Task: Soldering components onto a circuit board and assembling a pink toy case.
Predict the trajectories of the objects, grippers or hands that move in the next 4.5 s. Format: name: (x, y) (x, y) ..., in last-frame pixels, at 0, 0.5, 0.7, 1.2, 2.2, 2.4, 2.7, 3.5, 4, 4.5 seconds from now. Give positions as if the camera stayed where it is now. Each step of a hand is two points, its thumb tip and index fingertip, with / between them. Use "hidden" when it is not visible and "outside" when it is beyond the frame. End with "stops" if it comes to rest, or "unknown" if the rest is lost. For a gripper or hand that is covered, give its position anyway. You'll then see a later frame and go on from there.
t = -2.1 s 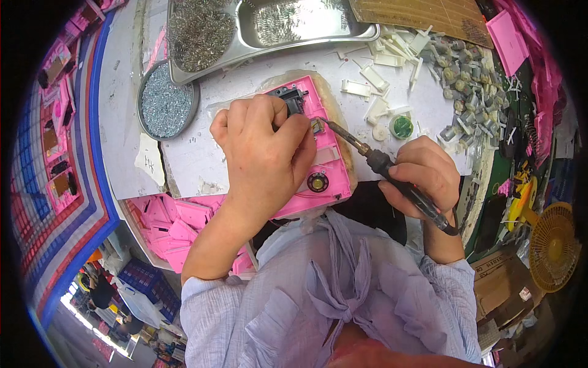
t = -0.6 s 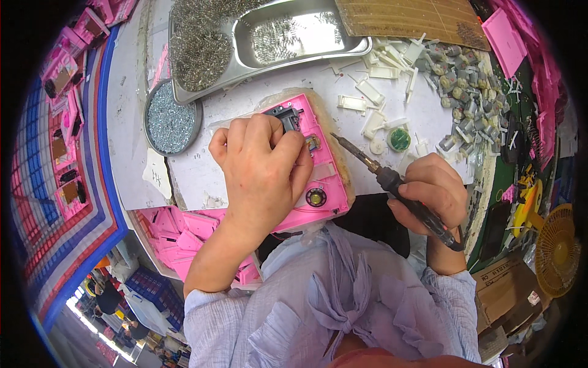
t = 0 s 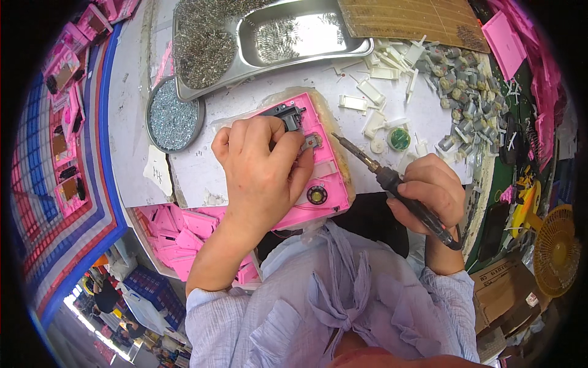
black soldering iron: (399, 190) (398, 187) (395, 187) (389, 185) (390, 186) (391, 186) (392, 186) (354, 144) (299, 124) (351, 126)
left hand: (301, 154)/(295, 141) (283, 150)/(286, 137) (298, 143)/(301, 133) (303, 146)/(303, 140) (305, 147)/(304, 140) (305, 146)/(304, 139) (308, 154)/(302, 138) (270, 145)/(268, 139) (275, 150)/(274, 144) (276, 148)/(271, 147)

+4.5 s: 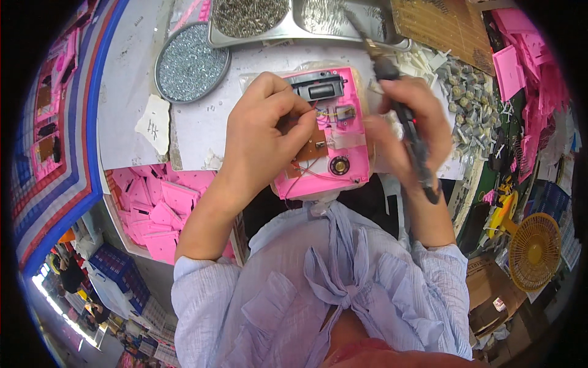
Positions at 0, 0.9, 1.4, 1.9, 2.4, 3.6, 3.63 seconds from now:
black soldering iron: (400, 103) (385, 157) (381, 154) (391, 156) (382, 151) (402, 158) (402, 159)
left hand: (308, 113)/(303, 111) (300, 113)/(293, 115) stops
right hand: (359, 118)/(377, 84) (373, 160)/(382, 143) (370, 157)/(373, 144) (379, 157)/(384, 143) (372, 151)/(373, 137) (390, 159)/(400, 146) (391, 159)/(400, 145)

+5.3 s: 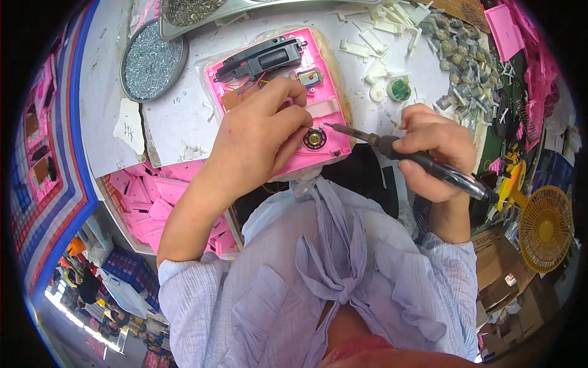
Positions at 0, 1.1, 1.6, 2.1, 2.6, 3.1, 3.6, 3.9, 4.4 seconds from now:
black soldering iron: (410, 155) (411, 154) (420, 151) (407, 158) (404, 157) (403, 156) (416, 157) (426, 157) (430, 152)
left hand: (295, 130)/(303, 119) (295, 136)/(302, 122) (302, 131)/(308, 121) (306, 133)/(312, 124) (306, 136)/(312, 125) (304, 138)/(311, 126) (305, 136)/(311, 126) (304, 150)/(315, 133) (309, 149)/(313, 130)
right hand: (401, 161)/(404, 140) (406, 166)/(407, 142) (416, 165)/(418, 140) (398, 168)/(397, 146) (395, 167)/(394, 147) (393, 164)/(392, 144) (408, 166)/(409, 145) (419, 165)/(421, 142) (424, 162)/(429, 136)

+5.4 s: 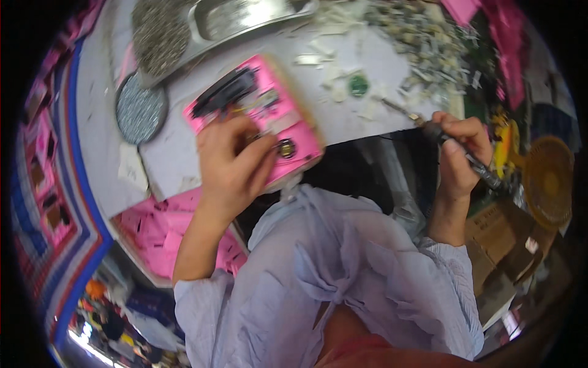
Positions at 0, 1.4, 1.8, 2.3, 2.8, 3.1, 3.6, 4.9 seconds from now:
black soldering iron: (446, 142) (354, 146) (364, 140) (525, 131) (542, 139) (504, 88) stops
left hand: (270, 152)/(270, 139) (271, 155)/(272, 142) (273, 155)/(271, 143) (260, 154)/(257, 144) (260, 156)/(258, 147) (261, 159)/(260, 144) (264, 165)/(272, 147) (254, 122)/(252, 103)
right hand: (449, 144)/(449, 125) (345, 153)/(335, 138) (368, 149)/(361, 128) (523, 131)/(524, 120) (532, 125)/(533, 122) (516, 115)/(507, 102) (312, 152)/(304, 141) (272, 108)/(280, 98)

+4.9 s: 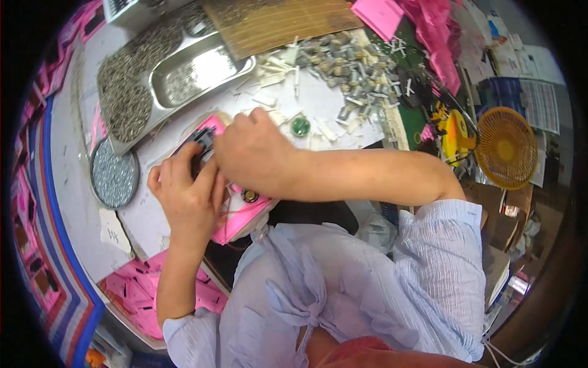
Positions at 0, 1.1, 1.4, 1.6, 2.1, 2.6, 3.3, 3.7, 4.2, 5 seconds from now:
pink toy case cover: (378, 16) (428, 6) (381, 43) (141, 222) (129, 229) (133, 227) (282, 107) (292, 115) (301, 108) (212, 182)
left hand: (218, 175)/(214, 158) (222, 144)/(227, 134) (215, 187)/(189, 138) (158, 244)/(156, 168) (143, 255)/(128, 213) (149, 252)/(136, 212) (213, 203)/(195, 187) (242, 171)/(234, 149) (227, 198)/(218, 171) (209, 212)/(172, 194)
right hand: (232, 160)/(237, 150) (440, 4)/outside (381, 75)/(383, 50) (224, 185)/(183, 170) (240, 145)/(247, 139) (236, 143)/(248, 139) (334, 131)/(323, 92) (351, 126)/(338, 95) (356, 125)/(345, 93) (265, 191)/(244, 156)

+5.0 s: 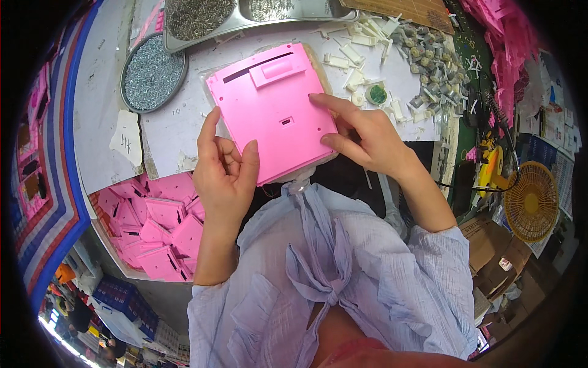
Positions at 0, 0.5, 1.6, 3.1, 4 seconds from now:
left hand: (252, 144)/(216, 112) (243, 148)/(234, 123) (214, 121)/(210, 127) (150, 87)/(147, 86) (252, 122)/(249, 111)
right hand: (323, 142)/(314, 99) (323, 140)/(312, 101) (150, 51)/(155, 46) (151, 65)/(154, 59) (311, 105)/(304, 94)

